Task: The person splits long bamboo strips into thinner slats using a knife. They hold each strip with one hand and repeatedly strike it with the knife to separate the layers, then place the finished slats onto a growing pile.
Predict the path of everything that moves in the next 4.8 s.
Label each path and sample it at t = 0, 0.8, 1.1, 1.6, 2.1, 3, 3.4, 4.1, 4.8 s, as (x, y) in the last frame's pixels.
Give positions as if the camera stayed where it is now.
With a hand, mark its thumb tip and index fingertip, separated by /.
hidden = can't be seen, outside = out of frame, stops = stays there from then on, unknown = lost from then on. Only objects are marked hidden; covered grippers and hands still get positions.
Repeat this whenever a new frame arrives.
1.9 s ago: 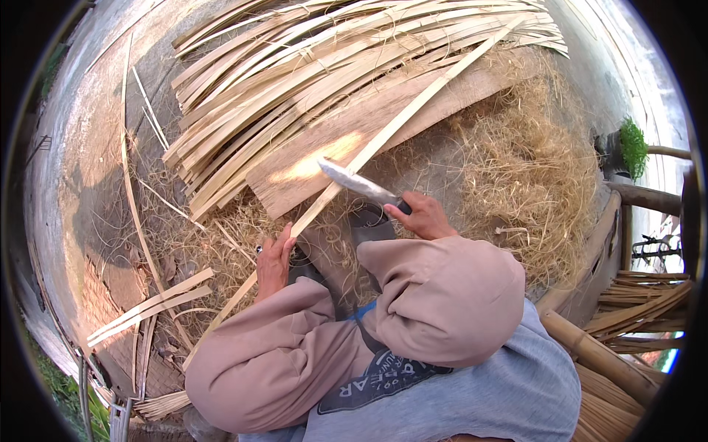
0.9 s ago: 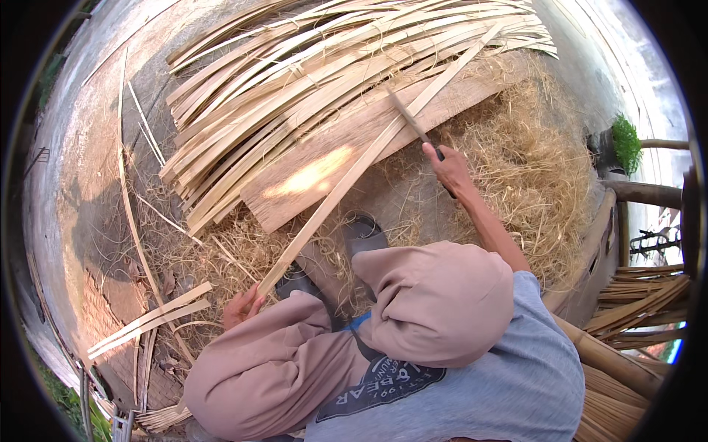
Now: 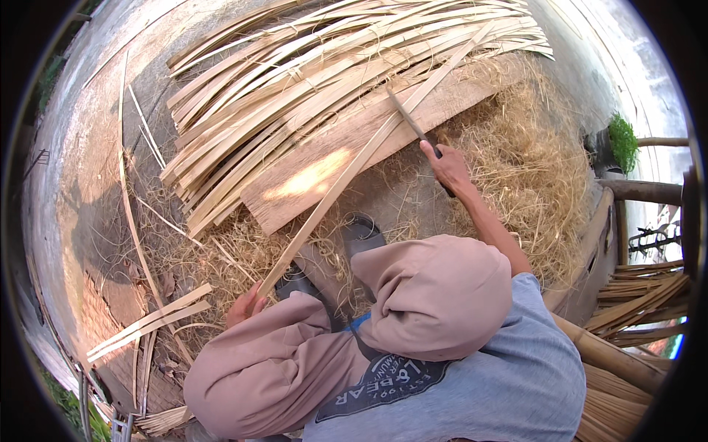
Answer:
black-handled knife: (418, 131) (479, 101) (350, 213) (413, 113) (357, 183) (423, 135) (410, 168) (364, 191) (415, 119)
long bamboo strip: (320, 211) (328, 212) (323, 215) (313, 205) (322, 199) (325, 189) (324, 189) (320, 189) (303, 224)
left hand: (260, 303)/(255, 292) (314, 241)/(309, 234) (264, 296)/(262, 292) (282, 241)/(284, 257) (289, 245)/(280, 255) (285, 255)/(278, 238) (279, 252)/(278, 238) (277, 251)/(277, 241) (234, 311)/(222, 297)
right hand: (422, 145)/(434, 166) (473, 111)/(479, 134) (378, 213)/(400, 212) (420, 129)/(437, 147) (376, 200)/(398, 206) (426, 143)/(422, 154) (411, 174)/(413, 195) (373, 213)/(382, 230) (424, 149)/(437, 144)

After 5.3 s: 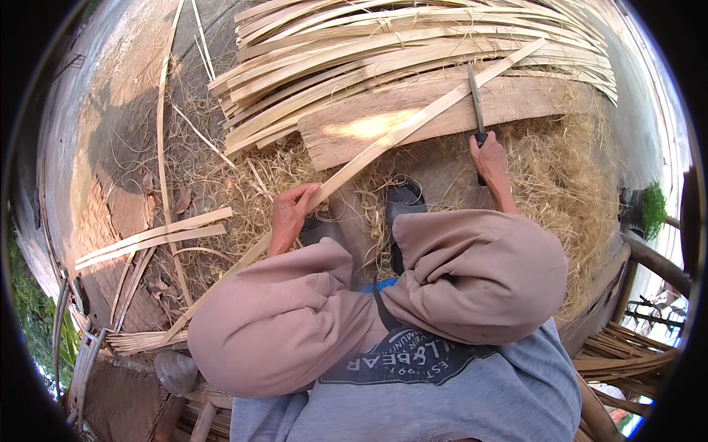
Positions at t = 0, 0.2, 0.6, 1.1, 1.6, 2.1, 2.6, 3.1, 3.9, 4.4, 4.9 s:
black-handled knife: (479, 116) (477, 115) (395, 158) (486, 112) (428, 128) (462, 110) (426, 125) (506, 118) (359, 194) (474, 129) (455, 120)
long bamboo strip: (335, 182) (337, 179) (353, 165) (331, 179) (337, 170) (346, 165) (343, 178) (351, 176) (349, 175) (343, 180) (316, 199)
left hand: (312, 187)/(310, 182) (235, 178)/(245, 175) (345, 169)/(334, 198) (285, 206)/(276, 234) (293, 204)/(285, 220) (310, 194)/(299, 203) (324, 202)/(319, 182) (333, 196)/(330, 180) (330, 181)/(324, 211) (305, 201)/(301, 231) (261, 234)/(263, 255)
right hand: (471, 135)/(486, 140) (471, 130)/(483, 140) (423, 173)/(439, 181) (487, 133)/(495, 150) (437, 153)/(449, 167) (474, 132)/(486, 150) (433, 150)/(442, 166) (501, 125)/(505, 146) (394, 198)/(411, 198) (470, 142)/(480, 158) (467, 143)/(480, 157)

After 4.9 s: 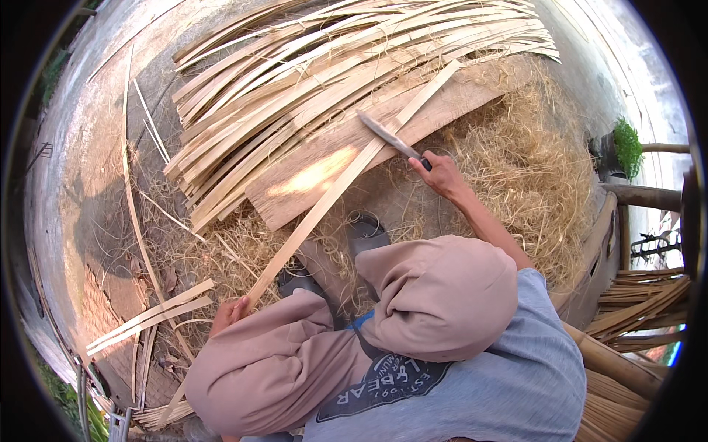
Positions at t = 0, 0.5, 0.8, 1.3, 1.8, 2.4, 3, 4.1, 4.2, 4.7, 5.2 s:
black-handled knife: (395, 141) (380, 166) (405, 145) (445, 123) (447, 119) (434, 129) (470, 104) (367, 170) (433, 118) (439, 118) (349, 212)
long bamboo strip: (287, 253) (284, 255) (271, 271) (265, 277) (273, 270) (289, 246) (288, 244) (283, 246) stops
left hand: (244, 297)/(252, 315) (291, 244)/(290, 270) (271, 270)/(270, 294) (268, 274)/(266, 298) (273, 271)/(274, 280) (298, 237)/(296, 233) (296, 238)/(293, 232) (296, 240)/(284, 251) (298, 239)/(286, 249) (293, 245)/(285, 251) (294, 245)/(289, 235)
right hand: (411, 160)/(430, 168) (400, 184)/(419, 187) (426, 153)/(444, 166) (446, 131)/(453, 153) (447, 126)/(454, 148) (434, 142)/(445, 161) (467, 105)/(473, 131) (385, 190)/(406, 195) (439, 136)/(455, 155) (446, 138)/(459, 157) (373, 229)/(392, 227)

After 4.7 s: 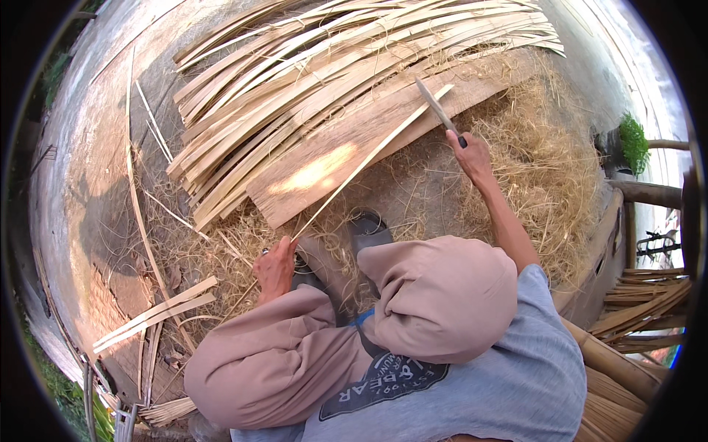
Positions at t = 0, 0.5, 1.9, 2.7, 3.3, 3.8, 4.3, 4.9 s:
black-handled knife: (441, 114) (350, 209) (362, 184) (413, 134) (426, 123) (474, 109) (454, 103) (446, 114)
long bamboo strip: (285, 248) (288, 246) (282, 251) (296, 241) (286, 250) (297, 231) (302, 235) (296, 232)
left hand: (294, 242)/(286, 248) (295, 242)/(290, 232) (292, 251)/(281, 249) (305, 239)/(296, 233) (267, 282)/(260, 266) (295, 246)/(287, 234) (296, 249)/(291, 239) (284, 261)/(274, 243)
right hand: (449, 134)/(462, 153) (375, 226)/(394, 224) (393, 190)/(412, 193) (432, 149)/(445, 168) (425, 135)/(437, 157) (466, 119)/(471, 143) (459, 123)/(471, 144) (439, 124)/(451, 148)

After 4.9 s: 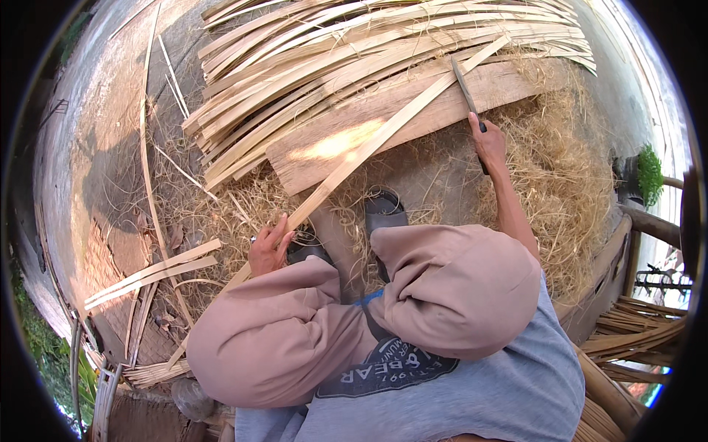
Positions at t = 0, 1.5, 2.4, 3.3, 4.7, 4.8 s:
black-handled knife: (471, 106) (494, 98) (446, 99) (385, 129) (449, 138) (449, 138)
long bamboo strip: (308, 206) (297, 210) (306, 201) (323, 188) (168, 307) (177, 297)
left hand: (292, 234)/(283, 214) (259, 258)/(256, 250) (313, 209)/(300, 214) (310, 216)/(305, 202) (247, 248)/(253, 242) (242, 253)/(246, 248)
right hand: (464, 115)/(472, 140) (479, 107)/(485, 132) (462, 114)/(473, 135) (398, 160)/(416, 168) (309, 236)/(298, 213) (317, 229)/(316, 214)

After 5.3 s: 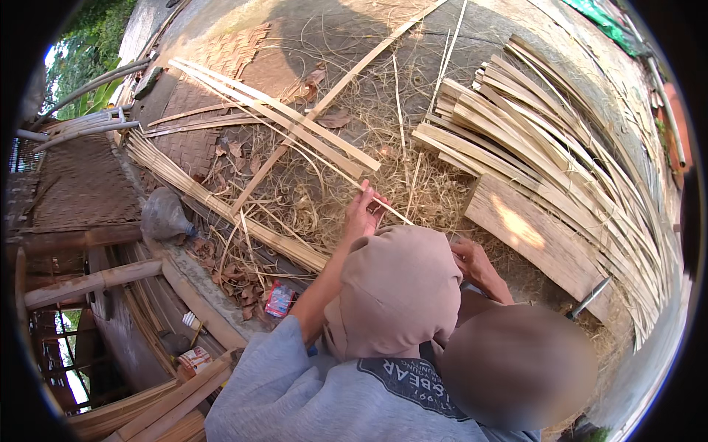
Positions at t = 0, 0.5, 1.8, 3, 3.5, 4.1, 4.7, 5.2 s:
black-handled knife: (587, 299) (587, 299) (590, 307) (584, 291) (539, 257) (551, 269) (576, 281) (598, 317)
long bamboo strip: (326, 162) (338, 152) (336, 131) stops
long bamboo strip: hidden hidden (573, 223) (511, 249) (532, 249) (519, 247) (499, 243) (504, 247)
left hand: (368, 190)/(369, 181) (361, 171)/(370, 164) (468, 155)/(471, 145) (399, 214)/(382, 219) (466, 230)/(448, 231) (437, 226)/(419, 231) (399, 210)/(384, 219) (396, 209)/(381, 219)
right hand: (444, 255)/(443, 240) (456, 238)/(448, 249) (559, 314)/(571, 322) (562, 295)/(560, 309) (506, 272)/(507, 286) (534, 286)/(529, 304) (555, 293)/(548, 309) (576, 307)/(562, 322)

